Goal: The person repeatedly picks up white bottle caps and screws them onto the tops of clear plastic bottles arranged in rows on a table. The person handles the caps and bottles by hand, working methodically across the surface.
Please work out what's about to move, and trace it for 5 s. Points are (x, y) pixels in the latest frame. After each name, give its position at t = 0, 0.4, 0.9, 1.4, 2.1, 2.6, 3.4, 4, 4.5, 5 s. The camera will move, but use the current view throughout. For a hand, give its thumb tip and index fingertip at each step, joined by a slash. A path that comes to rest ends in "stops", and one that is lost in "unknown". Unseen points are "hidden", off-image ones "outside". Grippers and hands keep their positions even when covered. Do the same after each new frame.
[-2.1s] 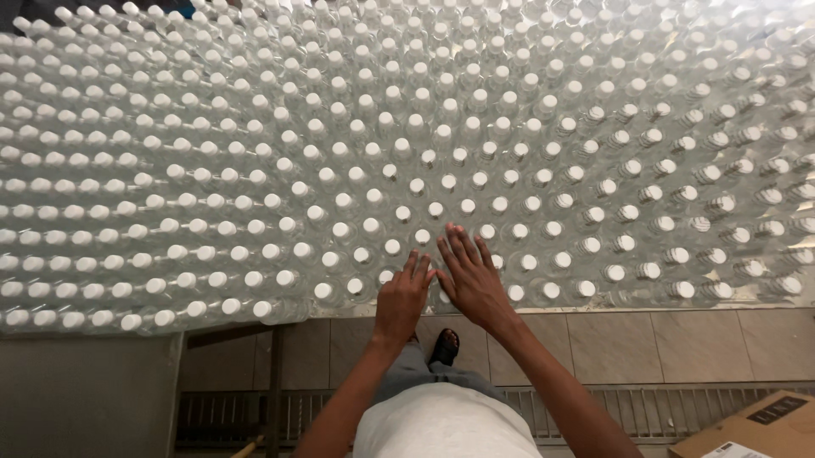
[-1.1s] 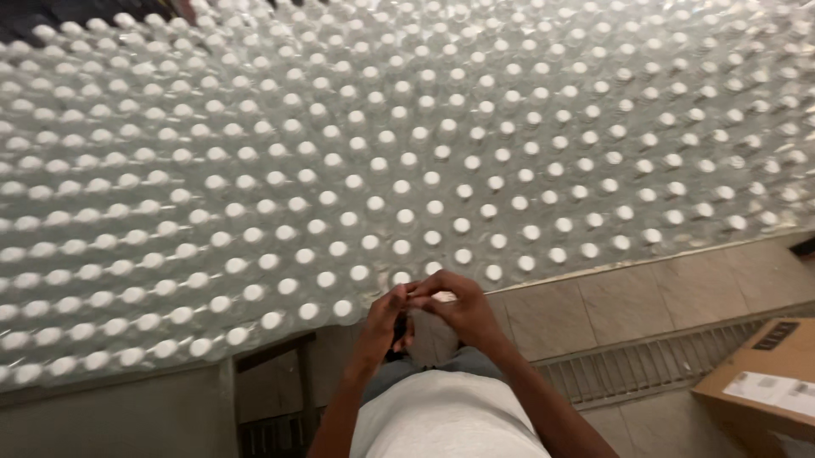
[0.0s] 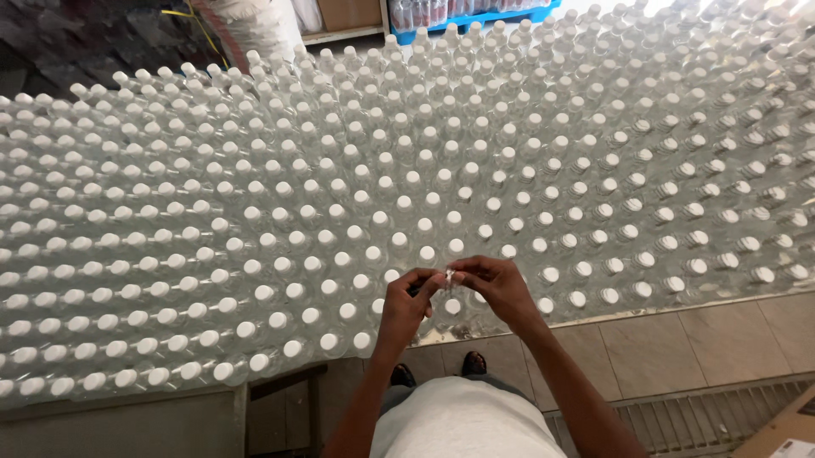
stack of clear plastic cap seals: (415, 291) (425, 279) (416, 291) (392, 293) (414, 250) hidden hidden hidden (425, 264) (422, 293)
clear plastic cap seal: (450, 276) (456, 264) (445, 263) (422, 283) (443, 240) (452, 233) (451, 236) (452, 239) hidden hidden
left hand: (440, 276)/(441, 277) (451, 265)/(450, 261) (434, 264)/(435, 263) (426, 294)/(420, 269) (441, 262)/(442, 228) (444, 240)/(446, 231) (443, 242)/(451, 236) (446, 245)/(450, 236) (431, 226)/(441, 224) (431, 251)/(449, 259)
right hand: (453, 274)/(451, 262) (461, 261)/(462, 254) (462, 267)/(449, 266) (431, 292)/(429, 271) (450, 238)/(443, 228) (462, 240)/(453, 228) (455, 249)/(452, 229) (452, 254)/(450, 226) (438, 264)/(439, 242) (434, 278)/(433, 279)

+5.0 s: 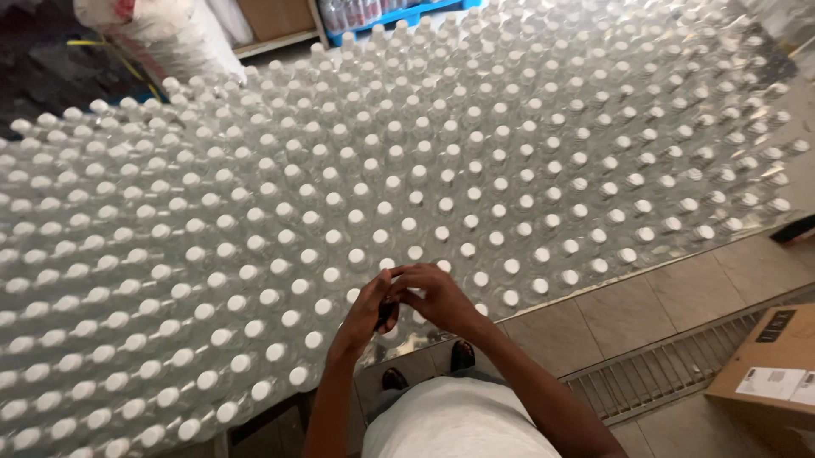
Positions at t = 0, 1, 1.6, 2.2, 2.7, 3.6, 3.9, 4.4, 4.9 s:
stack of clear plastic cap seals: (385, 313) (360, 331) (345, 305) hidden hidden hidden hidden hidden hidden
clear plastic cap seal: (395, 288) (377, 294) (372, 296) (379, 300) stops
left hand: (386, 269)/(408, 271) (362, 303)/(378, 302) (378, 290)/(372, 293) (384, 303)/(374, 293) (381, 310)/(377, 305) (384, 305)/(378, 294) (384, 306)/(378, 292) (385, 308)/(377, 288) (388, 305)/(385, 299)
right hand: (393, 296)/(392, 298) (381, 285)/(375, 278) (373, 304)/(370, 287) (387, 303)/(390, 296) (386, 307)/(387, 305) (388, 303)/(389, 296) stops

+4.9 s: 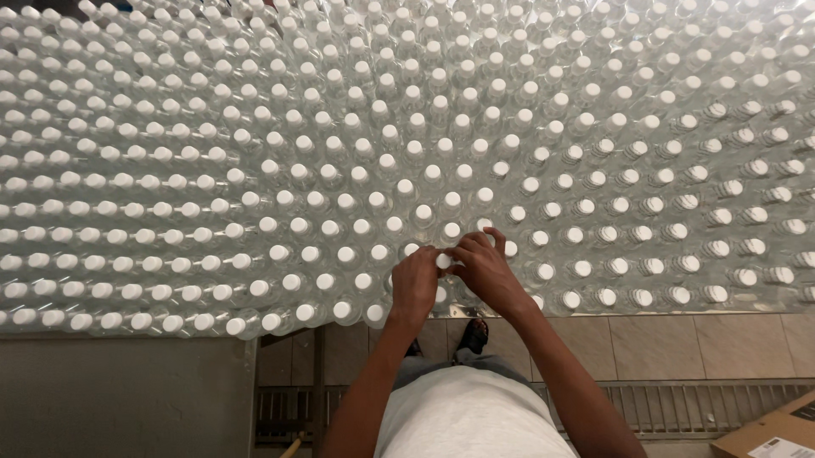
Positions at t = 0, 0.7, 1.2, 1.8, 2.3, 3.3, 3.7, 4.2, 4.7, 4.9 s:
stack of clear plastic cap seals: hidden (419, 277) (428, 283) (415, 251) (422, 234) hidden hidden hidden hidden hidden
clear plastic cap seal: hidden hidden (435, 264) (449, 240) (449, 233) stops
left hand: (446, 270)/(444, 263) (421, 237)/(436, 233) (434, 242)/(456, 250) (445, 239)/(445, 238) (451, 232)/(443, 234) (448, 242)/(449, 228) (447, 241)/(448, 225) (445, 240)/(445, 221) (444, 236)/(449, 229) (441, 235)/(449, 232)
right hand: (447, 273)/(449, 257) (440, 274)/(443, 260) (439, 267)/(437, 264) (458, 237)/(457, 226) (452, 244)/(453, 223) (459, 243)/(456, 236) (455, 240)/(454, 233) stops

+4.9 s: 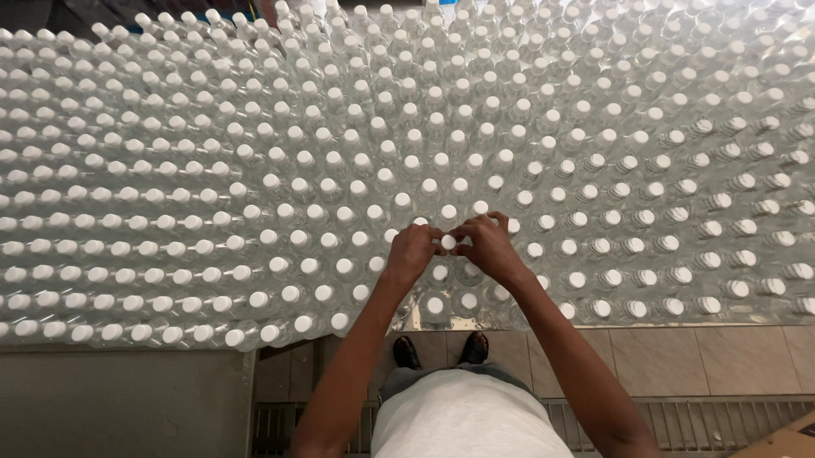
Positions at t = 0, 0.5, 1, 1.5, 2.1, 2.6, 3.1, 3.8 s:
stack of clear plastic cap seals: hidden hidden (403, 289) (366, 299) (387, 286) (406, 322) (414, 337) (445, 383)
clear plastic cap seal: hidden hidden hidden (391, 265) (425, 282) (441, 315) stops
left hand: (440, 245)/(448, 243) (441, 248)/(442, 231) (389, 234)/(433, 240) (367, 255)/(403, 260) (422, 284)/(421, 286) (442, 325)/(434, 309) (438, 328)/(432, 317) (427, 345)/(465, 345)
right hand: (450, 254)/(453, 241) (453, 256)/(452, 233) (404, 280)/(404, 270) (400, 264)/(397, 255) (427, 288)/(428, 280) (444, 327)/(445, 305) (446, 329)/(440, 324) (456, 389)/(453, 370)

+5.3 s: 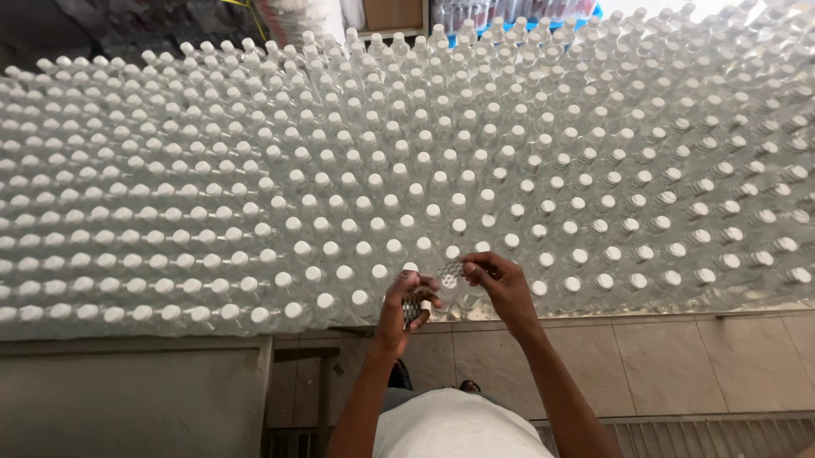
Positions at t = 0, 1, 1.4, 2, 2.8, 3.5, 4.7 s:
stack of clear plastic cap seals: (413, 309) (404, 258) (419, 267) hidden hidden hidden (425, 281)
clear plastic cap seal: (453, 271) (433, 259) (449, 267) (448, 275) stops
left hand: (412, 272)/(417, 284) (441, 257)/(436, 263) (449, 275)/(442, 271) (446, 280)/(446, 269) (440, 283)/(442, 271) (444, 285)/(446, 270) (451, 292)/(446, 264)
right hand: (466, 265)/(462, 260) (433, 258)/(436, 245) (450, 273)/(450, 260) (455, 281)/(453, 277) (456, 279)/(452, 277) (450, 287)/(448, 266) (446, 290)/(433, 269)

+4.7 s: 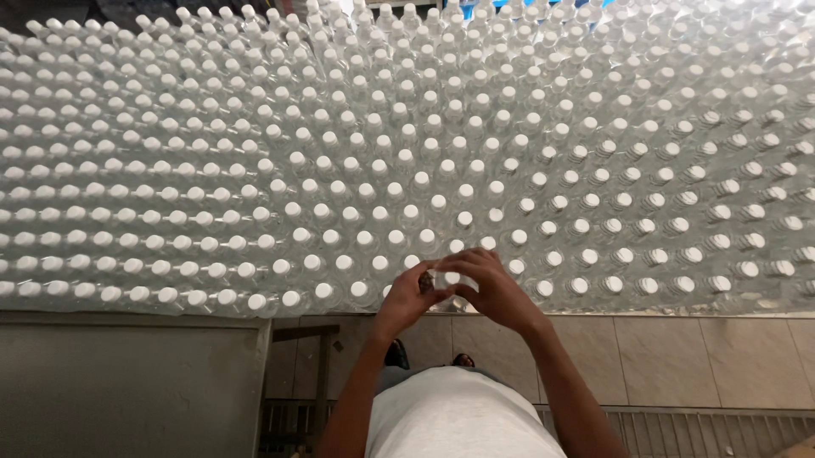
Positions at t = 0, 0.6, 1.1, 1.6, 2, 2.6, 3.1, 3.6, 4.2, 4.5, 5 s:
stack of clear plastic cap seals: (427, 281) (414, 299) (384, 267) (364, 274) (361, 264) (381, 273) hidden hidden hidden hidden hidden
clear plastic cap seal: hidden (447, 253) (418, 263) (399, 271) (398, 258) (412, 265) stops
left hand: (453, 295)/(448, 264) (423, 269)/(439, 267) (415, 262)/(414, 259) (394, 276)/(398, 264) (398, 257)/(390, 257) (414, 279)/(412, 265) (408, 274)/(407, 261) (407, 274)/(408, 265) (406, 265)/(402, 256) stops
right hand: (447, 294)/(435, 271) (457, 252)/(460, 236) (425, 262)/(421, 238) (401, 283)/(390, 244) (398, 264)/(400, 250) (417, 274)/(418, 262) (414, 271)/(412, 268) (417, 269)/(414, 267) (410, 271)/(409, 254) (409, 272)/(412, 258) (407, 272)/(412, 261)

